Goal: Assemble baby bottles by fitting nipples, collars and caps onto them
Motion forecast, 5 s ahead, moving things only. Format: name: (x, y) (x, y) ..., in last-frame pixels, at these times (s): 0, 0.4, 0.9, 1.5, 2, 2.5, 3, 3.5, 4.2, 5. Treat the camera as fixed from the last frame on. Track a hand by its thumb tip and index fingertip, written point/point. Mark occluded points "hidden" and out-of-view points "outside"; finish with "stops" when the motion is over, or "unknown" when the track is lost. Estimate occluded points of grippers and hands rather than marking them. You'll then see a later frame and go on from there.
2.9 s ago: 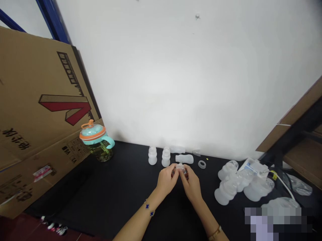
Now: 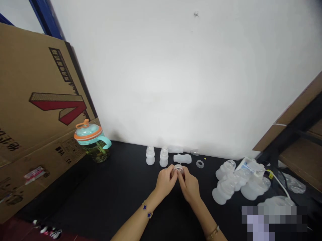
left hand: (176, 169)/(175, 176) (177, 170)/(175, 176) (177, 171)/(175, 177) (176, 171)/(173, 177) (175, 168)/(175, 174) (175, 168)/(176, 167) (174, 167)/(177, 170) stops

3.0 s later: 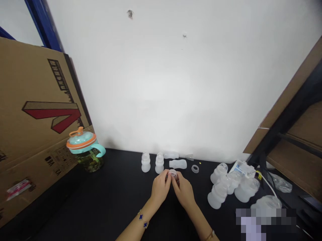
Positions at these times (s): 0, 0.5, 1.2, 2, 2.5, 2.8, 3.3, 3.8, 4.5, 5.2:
right hand: (173, 176)/(172, 177) (175, 175)/(173, 176) (175, 175)/(174, 176) (175, 176)/(174, 171) stops

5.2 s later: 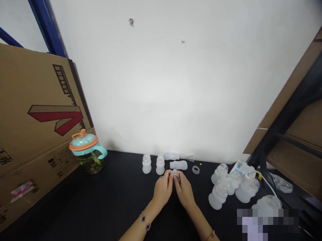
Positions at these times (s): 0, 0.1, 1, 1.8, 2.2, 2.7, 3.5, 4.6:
right hand: (176, 176)/(173, 173) (175, 176)/(173, 174) (176, 177)/(173, 177) stops

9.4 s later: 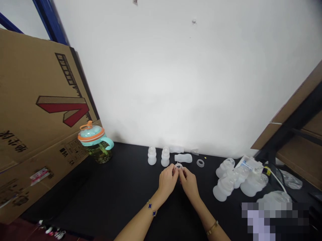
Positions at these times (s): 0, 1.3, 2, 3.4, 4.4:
left hand: (176, 168)/(176, 174) (178, 167)/(177, 170) (178, 164)/(180, 164) (176, 164)/(179, 163) (175, 169)/(177, 167)
right hand: (179, 169)/(179, 176) (182, 168)/(181, 165) (178, 171)/(177, 164) stops

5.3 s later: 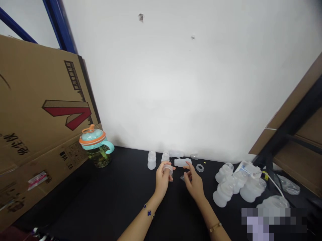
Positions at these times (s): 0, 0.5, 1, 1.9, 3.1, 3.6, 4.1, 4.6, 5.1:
white collar with clear nipple: (168, 169) (172, 169) (174, 171) (179, 174) (169, 165) stops
frosted baby bottle body: (183, 163) (183, 163) (184, 167) (187, 167) (181, 170) (179, 172) stops
left hand: (170, 169)/(171, 165) (173, 166)/(174, 165) (172, 165)/(176, 166) (184, 177)/(181, 169) (174, 166)/(170, 161) stops
right hand: (186, 173)/(186, 161) (184, 168)/(184, 161) (186, 170)/(186, 163) (188, 170)/(190, 163) (182, 174)/(183, 163) (179, 177)/(180, 165) (181, 178)/(181, 166) stops

